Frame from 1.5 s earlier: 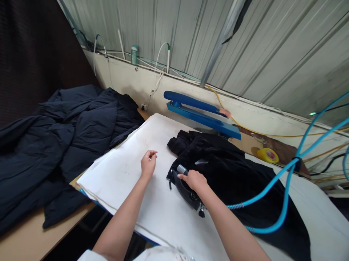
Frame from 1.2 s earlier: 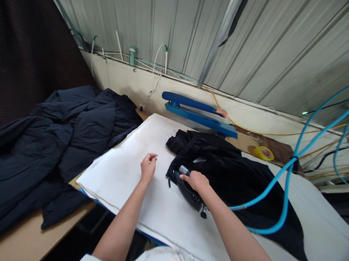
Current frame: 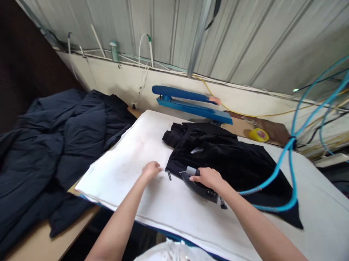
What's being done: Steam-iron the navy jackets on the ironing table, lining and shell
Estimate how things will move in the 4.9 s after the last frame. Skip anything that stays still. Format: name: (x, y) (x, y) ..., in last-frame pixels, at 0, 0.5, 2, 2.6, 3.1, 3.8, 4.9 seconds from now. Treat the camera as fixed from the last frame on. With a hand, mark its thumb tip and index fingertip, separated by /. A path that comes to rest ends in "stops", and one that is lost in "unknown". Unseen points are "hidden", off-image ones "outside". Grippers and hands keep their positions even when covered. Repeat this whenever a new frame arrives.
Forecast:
black steam iron with blue hoses: (201, 186) (185, 178) (198, 192) (189, 182) (188, 177) (264, 213) (325, 236)
navy jacket with black fleece lining: (229, 163) (229, 163) (229, 163) (226, 160) (226, 161) (207, 162) (207, 162)
left hand: (161, 169)/(159, 167) (165, 173)/(163, 177) (163, 175)/(161, 178) (164, 175)/(161, 179) (163, 176)/(161, 179) (182, 175)/(184, 174) (232, 202)/(236, 205)
right hand: (191, 177)/(198, 175) (174, 171)/(183, 169) (187, 185)/(194, 180) (176, 174)/(185, 171) (174, 169)/(184, 168) (247, 203)/(252, 199) (304, 229)/(301, 221)

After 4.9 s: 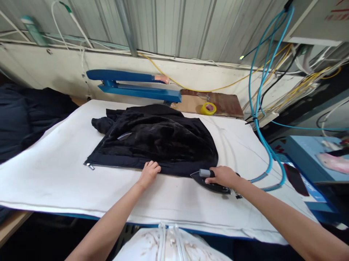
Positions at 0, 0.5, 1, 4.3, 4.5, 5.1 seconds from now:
black steam iron with blue hoses: (213, 182) (221, 177) (238, 165) stops
navy jacket with black fleece lining: (155, 141) (155, 141) (154, 139) (163, 142) (160, 140) (163, 143)
left hand: (155, 171)/(160, 173) (150, 172)/(156, 172) (159, 158)/(160, 158) (114, 149)/(115, 141) (127, 151)/(131, 145) (189, 182)/(194, 178)
right hand: (205, 180)/(211, 175) (207, 166)/(215, 166) (200, 164)/(202, 156) (202, 173)/(201, 172) (205, 164)/(206, 165) (216, 180)/(217, 181)

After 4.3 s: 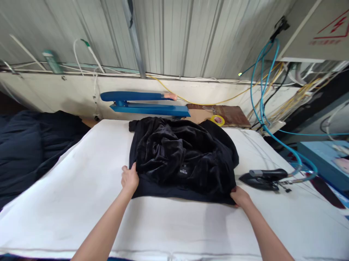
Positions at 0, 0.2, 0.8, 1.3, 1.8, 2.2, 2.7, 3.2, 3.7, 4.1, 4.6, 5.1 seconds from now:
black steam iron with blue hoses: (263, 179) (263, 179) (263, 179) (262, 178) (289, 202) (234, 201) (234, 199) (218, 200) (206, 195) (189, 192) (171, 190) (155, 184)
navy jacket with black fleece lining: (183, 159) (181, 158) (189, 162) (194, 164) (194, 164) (194, 164) (194, 164) (194, 164) (194, 164) (183, 160) stops
left hand: (135, 171)/(134, 163) (150, 173)/(152, 166) (221, 203)/(225, 198) (228, 206)/(219, 186) (225, 203)/(220, 186) (183, 194)/(184, 194) (177, 193)/(175, 182) (172, 190)/(170, 176) (166, 191)/(162, 177) (142, 179)/(144, 172) (137, 175)/(144, 167) (111, 165)/(116, 159)
right hand: (230, 191)/(228, 189) (230, 180)/(231, 181) (246, 198)/(247, 198) (261, 175)/(256, 165) (276, 192)/(281, 192) (220, 198)/(225, 191) (221, 195)/(223, 186) (205, 196)/(212, 189) (192, 190)/(198, 184) (173, 186)/(182, 179) (155, 181)/(166, 177) (137, 175)/(150, 172)

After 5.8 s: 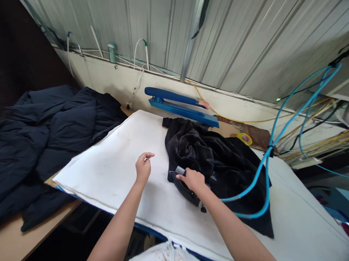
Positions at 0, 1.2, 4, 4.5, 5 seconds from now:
black steam iron with blue hoses: (189, 186) (278, 239) (302, 215) stops
navy jacket with black fleece lining: (218, 167) (218, 167) (231, 157) (233, 163) (225, 154)
left hand: (147, 161)/(153, 156) (210, 179)/(215, 178) unknown
right hand: (177, 175)/(186, 175) (263, 224)/(268, 221) (242, 178)/(237, 179) (252, 186)/(249, 184) (262, 178)/(265, 178)

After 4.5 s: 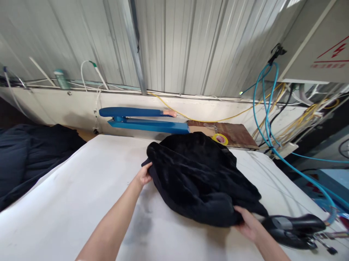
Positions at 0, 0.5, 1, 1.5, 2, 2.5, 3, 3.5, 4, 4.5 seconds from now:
black steam iron with blue hoses: (293, 230) (293, 230) (293, 230) (293, 230) (293, 230) (291, 235) outside outside outside outside
navy jacket with black fleece lining: (201, 178) (188, 169) (173, 195) (178, 196) (184, 202) stops
left hand: (153, 160)/(156, 158) (134, 161)/(132, 161) (109, 198)/(105, 193) (204, 250)/(208, 236) outside/(234, 250) outside/(231, 246) outside/(219, 247) (179, 246)/(177, 239) (161, 235)/(160, 220) (157, 234)/(153, 221)
right hand: (228, 202)/(226, 198) (234, 190)/(238, 187) (236, 255)/outside (260, 244)/(260, 244) outside/(246, 246) (287, 238)/(286, 220) outside/(305, 252) outside outside outside/(237, 255)

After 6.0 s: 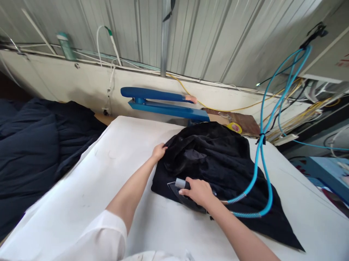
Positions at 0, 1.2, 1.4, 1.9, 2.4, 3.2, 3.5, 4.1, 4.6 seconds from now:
black steam iron with blue hoses: (191, 196) (178, 189) (183, 193) (171, 193) (159, 192) (183, 193) (190, 206) (181, 187) (240, 183)
navy jacket with black fleece lining: (218, 174) (217, 181) (219, 179) (216, 176) (217, 176) (217, 176) (222, 180) (219, 178) (219, 174)
left hand: (165, 149)/(164, 150) (148, 186)/(147, 185) (150, 182)/(146, 185) (150, 191)/(149, 204) (112, 194)/(114, 197) (139, 174)/(141, 176) (153, 176)/(153, 169) (149, 164)/(156, 162) (204, 207)/(206, 193)
right hand: (181, 191)/(187, 184) (167, 172)/(176, 172) (171, 180)/(179, 178) (162, 187)/(169, 179) (146, 183)/(156, 177) (171, 179)/(180, 177) (178, 197)/(184, 189) (171, 174)/(179, 172) (228, 168)/(233, 171)

